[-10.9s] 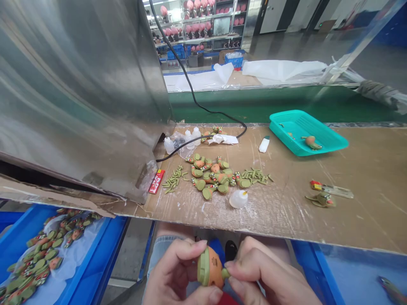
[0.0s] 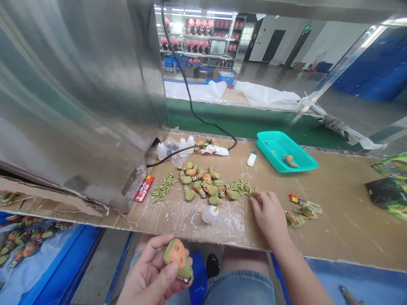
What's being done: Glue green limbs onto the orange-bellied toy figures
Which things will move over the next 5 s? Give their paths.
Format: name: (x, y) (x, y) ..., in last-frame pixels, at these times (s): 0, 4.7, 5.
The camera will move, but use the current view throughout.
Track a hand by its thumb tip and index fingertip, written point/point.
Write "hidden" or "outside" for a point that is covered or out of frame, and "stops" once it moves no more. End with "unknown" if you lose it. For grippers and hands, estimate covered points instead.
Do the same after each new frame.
green and orange toy figure: (178, 258) (169, 281) (171, 282)
left hand: (181, 260)/(175, 239) (164, 281)/(168, 253) (166, 283)/(168, 254)

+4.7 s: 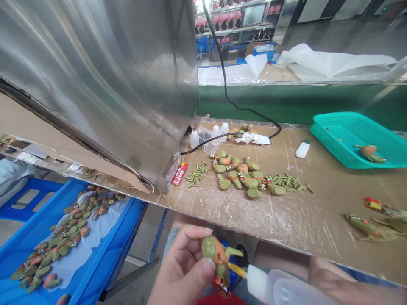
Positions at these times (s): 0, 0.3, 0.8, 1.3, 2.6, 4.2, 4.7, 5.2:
green and orange toy figure: (216, 261) (218, 262) (213, 259) (203, 247) (173, 239) (197, 270) (213, 260) (226, 253)
small green toy limb: (235, 252) (236, 253) (229, 248) (217, 237) (183, 227) hidden hidden hidden
left hand: (212, 260)/(211, 235) (214, 262)/(211, 235) (210, 265)/(205, 237) (200, 245)/(199, 227) (172, 230)/(172, 222) (198, 276)/(194, 248) unknown

